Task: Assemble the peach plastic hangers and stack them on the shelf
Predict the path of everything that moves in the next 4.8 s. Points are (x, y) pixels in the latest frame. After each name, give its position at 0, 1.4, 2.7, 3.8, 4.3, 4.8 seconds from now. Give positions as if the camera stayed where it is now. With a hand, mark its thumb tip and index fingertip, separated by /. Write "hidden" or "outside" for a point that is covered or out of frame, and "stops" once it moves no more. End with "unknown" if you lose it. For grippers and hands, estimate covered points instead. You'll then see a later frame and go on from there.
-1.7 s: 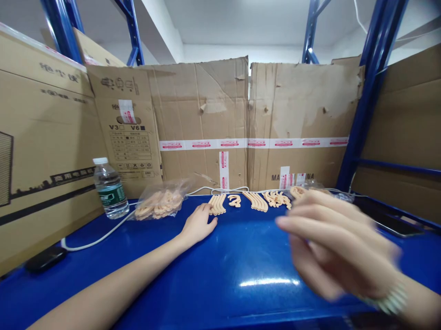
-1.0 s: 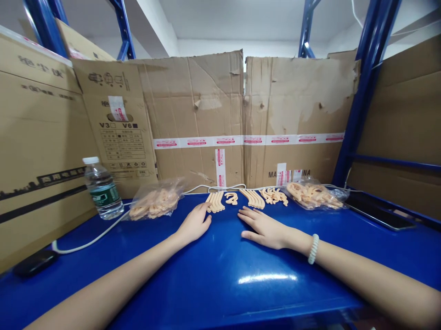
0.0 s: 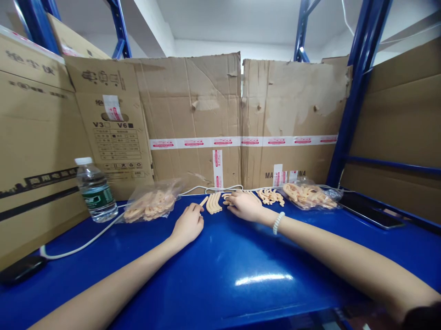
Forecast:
peach plastic hanger arm: (203, 204) (199, 213) (211, 224) (212, 228) (212, 220) (215, 216)
peach plastic hanger hook: (227, 202) (238, 209) (243, 206) (244, 207) (241, 208) (231, 210)
left hand: (198, 216)/(204, 213) (197, 213)/(199, 212) (228, 228)/(221, 231) (229, 231)/(223, 235) (226, 226)/(217, 220) (236, 235)/(225, 225)
right hand: (229, 207)/(227, 204) (239, 209)/(236, 210) (237, 223)/(240, 223) (236, 227)/(240, 222) (232, 228)/(236, 225) (232, 219)/(231, 222)

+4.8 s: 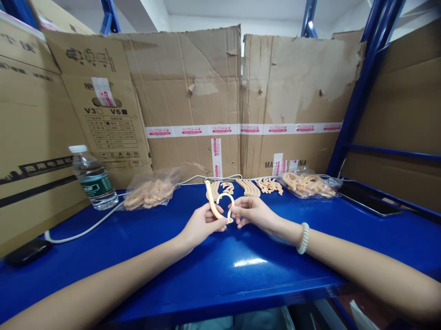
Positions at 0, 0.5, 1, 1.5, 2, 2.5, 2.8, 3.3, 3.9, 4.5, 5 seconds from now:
peach plastic hanger arm: (212, 204) (211, 203) (210, 202) (211, 202) (209, 201) (209, 201) (208, 202) (208, 201) (202, 197) (218, 218) (217, 207)
peach plastic hanger hook: (229, 198) (228, 197) (228, 197) (227, 197) (224, 196) (225, 199) (223, 200) (223, 192) (223, 183) (236, 202) (233, 194)
peach plastic hanger arm: (243, 186) (243, 184) (246, 185) (234, 193) (237, 191) (234, 194) (235, 193) (238, 197) (244, 201) (253, 215) (251, 206)
left hand: (233, 221)/(223, 212) (232, 218)/(221, 211) (232, 218)/(221, 211) (233, 220)/(221, 210) (231, 219)/(220, 211) (231, 221)/(220, 211) (231, 222)/(221, 212) (231, 218)/(218, 211) (214, 200)/(206, 197) (205, 217)/(204, 217) (203, 206)/(205, 209)
right hand: (230, 206)/(229, 209) (247, 195)/(242, 196) (249, 184)/(246, 184) (238, 196)/(240, 191) (231, 208)/(232, 201) (231, 213)/(229, 207) (231, 214)/(230, 209) (227, 219)/(232, 215) (254, 199)/(256, 196) (270, 211)/(268, 212) (266, 205)/(264, 205)

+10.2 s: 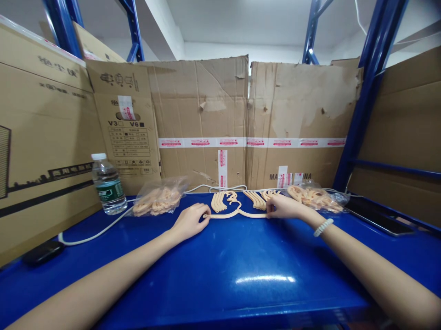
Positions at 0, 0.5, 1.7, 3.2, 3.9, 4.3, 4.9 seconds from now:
peach plastic hanger arm: (213, 202) (213, 202) (209, 203) (223, 210) (212, 223) (211, 223) (211, 227)
peach plastic hanger hook: (232, 195) (232, 195) (230, 194) (237, 215) (245, 201) (241, 206) (239, 208)
left hand: (207, 216)/(209, 218) (207, 216)/(209, 218) (200, 211)/(213, 211) (229, 227)/(224, 208) (231, 230)/(220, 229) (231, 230)/(221, 230) (230, 230)/(221, 234)
right hand: (269, 215)/(270, 216) (268, 215)/(270, 217) (227, 199)/(228, 197) (237, 218)/(238, 219) (237, 221)/(239, 221) (236, 223)/(238, 225) (235, 225)/(237, 225)

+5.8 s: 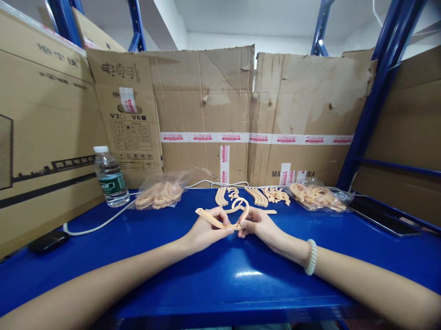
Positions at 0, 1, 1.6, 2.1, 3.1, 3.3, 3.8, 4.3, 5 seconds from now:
peach plastic hanger arm: (214, 221) (215, 211) (213, 207) (214, 208) (215, 217) (213, 217) (214, 211) (216, 209) (208, 202)
peach plastic hanger hook: (244, 204) (236, 205) (232, 201) (231, 201) (225, 221) (224, 222) (225, 216) (228, 208) (230, 193)
peach plastic hanger arm: (254, 196) (254, 196) (253, 193) (261, 191) (246, 205) (245, 207) stops
left hand: (235, 229)/(225, 228) (238, 230)/(231, 225) (235, 226)/(234, 223) (235, 226)/(234, 222) (235, 235)/(233, 228) (236, 235)/(232, 226) (234, 232)/(232, 224) (234, 232)/(232, 222) (225, 212)/(220, 209)
right hand: (235, 224)/(240, 221) (239, 206)/(237, 209) (257, 202)/(252, 205) (265, 183)/(259, 184) (238, 223)/(237, 210) (236, 226)/(235, 212) (236, 225)/(236, 214) (236, 228)/(239, 219) (248, 207)/(249, 206)

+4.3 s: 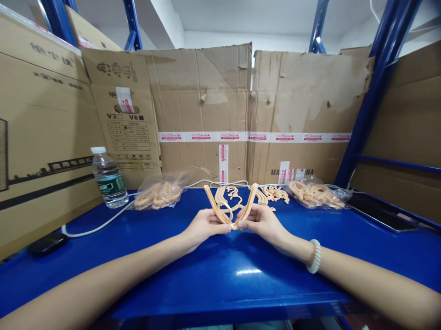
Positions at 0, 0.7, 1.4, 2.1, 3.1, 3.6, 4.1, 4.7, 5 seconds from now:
peach plastic hanger arm: (216, 208) (207, 202) (222, 210) (223, 213) stops
peach plastic hanger hook: (227, 207) (229, 192) (240, 194) (238, 201) stops
peach plastic hanger arm: (248, 207) (246, 208) (255, 212) stops
left hand: (234, 231)/(231, 221) (225, 211)/(219, 208) (213, 208)/(210, 206) (214, 212)/(217, 210) (208, 210)/(217, 208) (197, 212)/(215, 207) (197, 212)/(215, 207) stops
right hand: (235, 227)/(239, 218) (247, 206)/(248, 204) (272, 207)/(267, 210) (263, 216)/(259, 207) (262, 214)/(262, 210) (262, 211)/(262, 210) stops

